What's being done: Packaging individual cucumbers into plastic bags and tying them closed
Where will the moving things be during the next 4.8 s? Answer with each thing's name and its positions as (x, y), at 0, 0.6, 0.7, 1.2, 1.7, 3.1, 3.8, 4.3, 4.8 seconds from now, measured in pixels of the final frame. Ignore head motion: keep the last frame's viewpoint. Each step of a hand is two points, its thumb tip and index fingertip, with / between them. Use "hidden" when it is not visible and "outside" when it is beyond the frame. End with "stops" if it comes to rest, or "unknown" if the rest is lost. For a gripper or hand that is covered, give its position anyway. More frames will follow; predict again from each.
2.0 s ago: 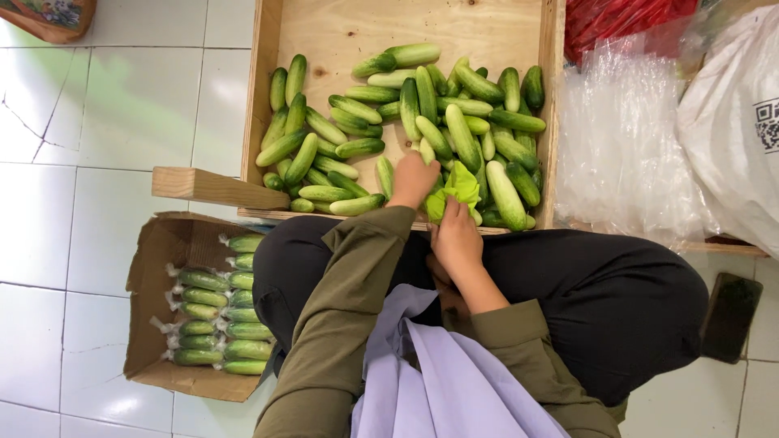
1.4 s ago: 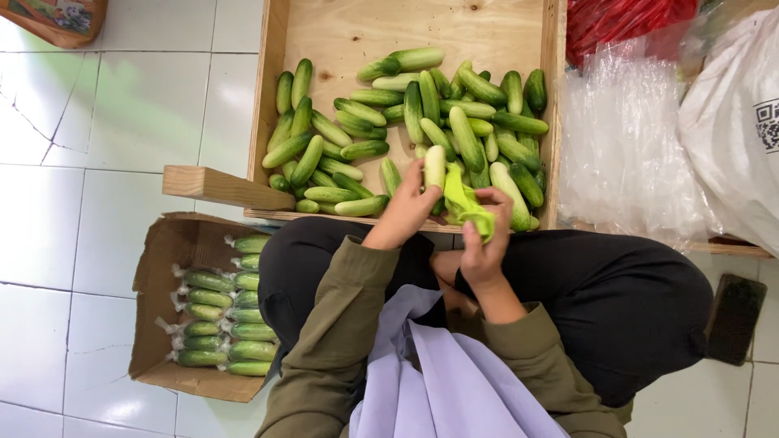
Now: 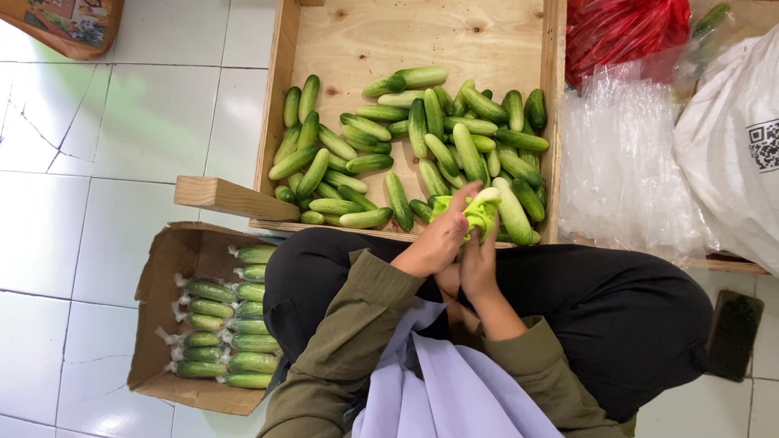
pale green cucumber: (482, 203) (486, 227) (485, 226) (486, 223) (463, 204) (482, 225) (490, 221) (470, 204) (488, 229)
lime green cloth: (472, 215) (514, 210) (515, 209) (517, 212) (502, 214) (500, 219) (511, 215) (476, 226) (513, 218)
left hand: (464, 206)/(484, 180) (490, 223)/(500, 213) (494, 226)/(499, 210) (497, 233)/(487, 216) (455, 186)/(474, 194) (491, 219)/(491, 202) (494, 224)/(497, 207) (459, 202)/(466, 199) (497, 229)/(491, 216)
right hand: (475, 230)/(494, 204) (524, 203)/(505, 201) (522, 204)/(505, 202) (514, 215)/(498, 213) (480, 220)/(484, 197) (486, 211)/(500, 196) (510, 211)/(498, 210) (471, 221)/(475, 194) (501, 211)/(506, 194)

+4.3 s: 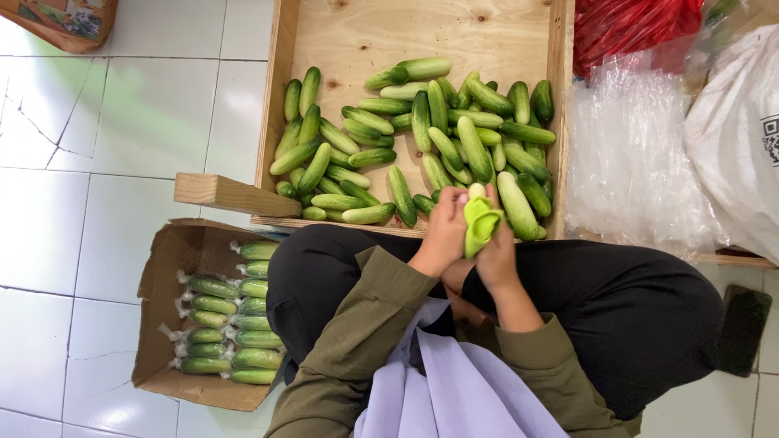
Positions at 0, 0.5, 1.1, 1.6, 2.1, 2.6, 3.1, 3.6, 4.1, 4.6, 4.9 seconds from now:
pale green cucumber: (475, 201) (494, 226) (466, 198) (470, 200) (454, 199) (483, 203) (489, 207) (498, 225) (492, 219) (483, 210) (474, 200)
lime green cloth: (481, 224) (519, 216) (471, 232) (478, 231) (464, 236) (480, 235) (500, 227) (521, 221) (521, 225) (505, 215) (486, 216)
left hand: (463, 199)/(471, 196) (502, 226)/(496, 213) (453, 190)/(462, 185) (480, 193)/(469, 193) (441, 185)/(454, 170) (479, 190)/(491, 185) (490, 202)/(502, 192) (509, 225)/(519, 204) (508, 219)/(512, 197) (484, 204)/(497, 191) (465, 194)/(483, 185)
right hand: (477, 218)/(480, 191) (507, 208)/(512, 191) (462, 232)/(455, 217) (465, 235)/(459, 224) (461, 223)/(447, 213) (472, 220)/(470, 206) (491, 215)/(501, 201) (506, 212)/(520, 205) (492, 221)/(499, 208) (491, 220)/(491, 203) (485, 220)/(480, 204)

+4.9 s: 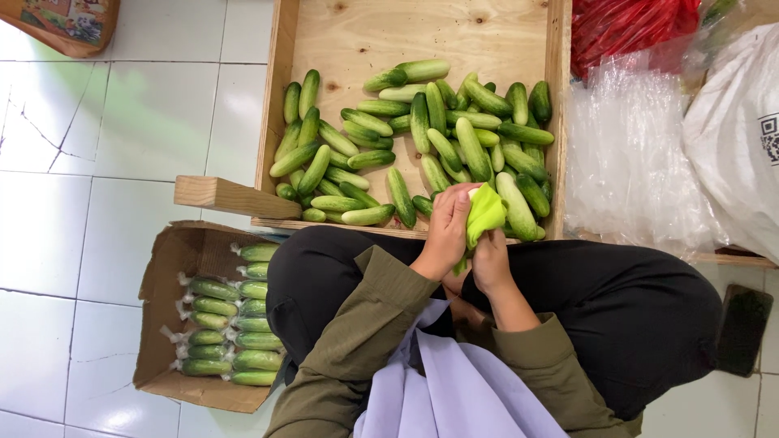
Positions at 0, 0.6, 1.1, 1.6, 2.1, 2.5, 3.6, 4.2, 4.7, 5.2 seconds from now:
pale green cucumber: (472, 200) (447, 200) (440, 197) (462, 202) (496, 209) (494, 209) (477, 204) (487, 207) (441, 197) (463, 201)
lime green cloth: (484, 215) (468, 227) (461, 224) (478, 227) (510, 223) (514, 215) (487, 222) (505, 215) (461, 224) (476, 218)
left hand: (463, 193)/(482, 184) (465, 190)/(445, 185) (422, 180)/(444, 177) (481, 197)/(471, 189) (494, 206)/(507, 192) (501, 216)/(510, 196) (470, 194)/(487, 195) (485, 201)/(493, 199) (422, 179)/(451, 168) (453, 189)/(478, 185)
right hand: (484, 220)/(479, 203) (462, 228)/(449, 217) (460, 237)/(448, 213) (474, 230)/(460, 218) (494, 220)/(481, 206) (510, 210)/(499, 195) (470, 222)/(453, 213) (481, 219)/(471, 213) (455, 233)/(443, 220) (473, 219)/(456, 219)

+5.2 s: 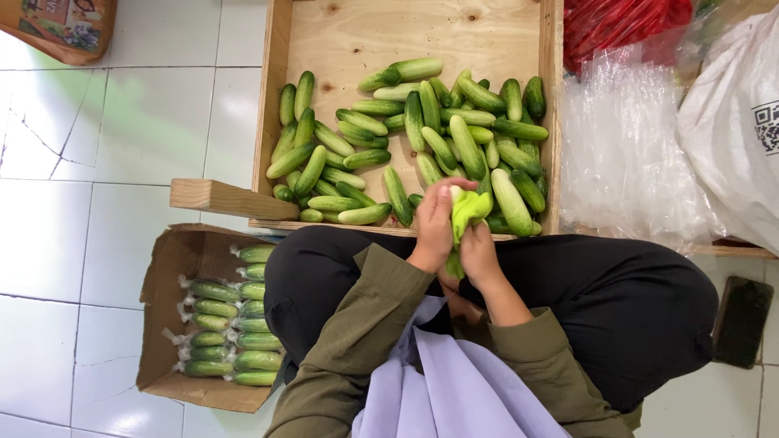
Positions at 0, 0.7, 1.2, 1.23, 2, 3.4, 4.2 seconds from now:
pale green cucumber: (455, 198) (420, 202) (521, 212) (523, 211) (572, 207) (581, 208) (554, 240)
clear plastic bag: hidden hidden hidden hidden (585, 164) (604, 117) (508, 235)
left hand: (444, 186)/(470, 181) (392, 181)/(404, 174) (514, 168)/(531, 170) (523, 168)/(535, 166) (586, 169)/(565, 146) (592, 128)/(582, 89) (511, 244)/(506, 222)
right hand: (466, 216)/(450, 217) (472, 224)/(497, 197) (520, 227)/(529, 206) (523, 226)/(532, 205) (562, 219)/(571, 204) (569, 218)/(582, 203) (519, 238)/(554, 227)

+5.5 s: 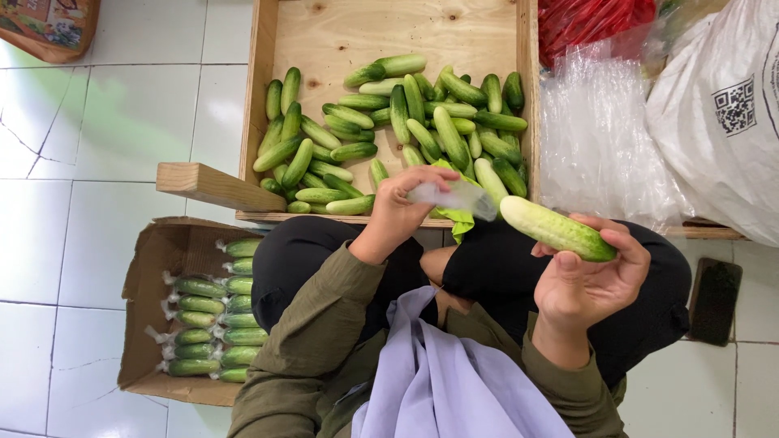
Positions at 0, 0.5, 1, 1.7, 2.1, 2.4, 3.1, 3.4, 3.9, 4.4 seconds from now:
pale green cucumber: (556, 230) (551, 231) (519, 229) (476, 212) (454, 203) (416, 171) (409, 183) (395, 180) (433, 194) (449, 213)
clear plastic bag: (453, 198) (460, 199) (467, 220) (427, 219) (473, 167) (386, 104) (392, 116) (384, 118) (473, 136) (505, 168)
left hand: (448, 191)/(448, 193) (458, 205)/(455, 200) (460, 210)/(469, 200) (449, 207)/(450, 193) (474, 221)/(467, 192) (437, 173)/(438, 153) (421, 170)/(431, 161) (398, 163)/(414, 151) (451, 203)/(452, 187) (466, 221)/(472, 209)
right hand: (567, 254)/(607, 237) (556, 254)/(599, 241) (514, 244)/(569, 220) (446, 188)/(455, 185) (488, 154)/(507, 156) (458, 194)/(475, 148) (441, 202)/(442, 198) (457, 195)/(454, 187) (459, 206)/(467, 166) (535, 182)/(538, 174)

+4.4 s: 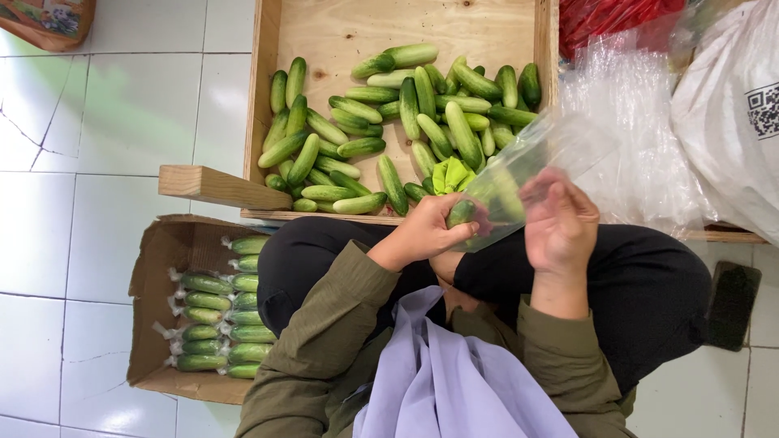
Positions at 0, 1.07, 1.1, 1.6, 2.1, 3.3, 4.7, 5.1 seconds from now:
pale green cucumber: (463, 219) (433, 196) (432, 196) (426, 187) (419, 194) (415, 179) (430, 197) (417, 203)
clear plastic bag: (523, 170) (456, 133) (452, 133) (413, 122) (407, 129) (379, 132) (405, 130) (379, 138)
left hand: (481, 228)/(488, 215) (451, 184)/(460, 171) (448, 182)/(455, 168) (433, 166)/(444, 154) (422, 164)/(430, 156) (413, 156)/(429, 144) (451, 173)/(445, 157) (420, 158)/(425, 176)
right hand: (555, 186)/(558, 178) (486, 200)/(482, 174) (475, 202)/(476, 175) (450, 203)/(450, 196) (453, 205)/(449, 198) (439, 215)/(418, 199) (448, 208)/(442, 193) (426, 215)/(426, 200)

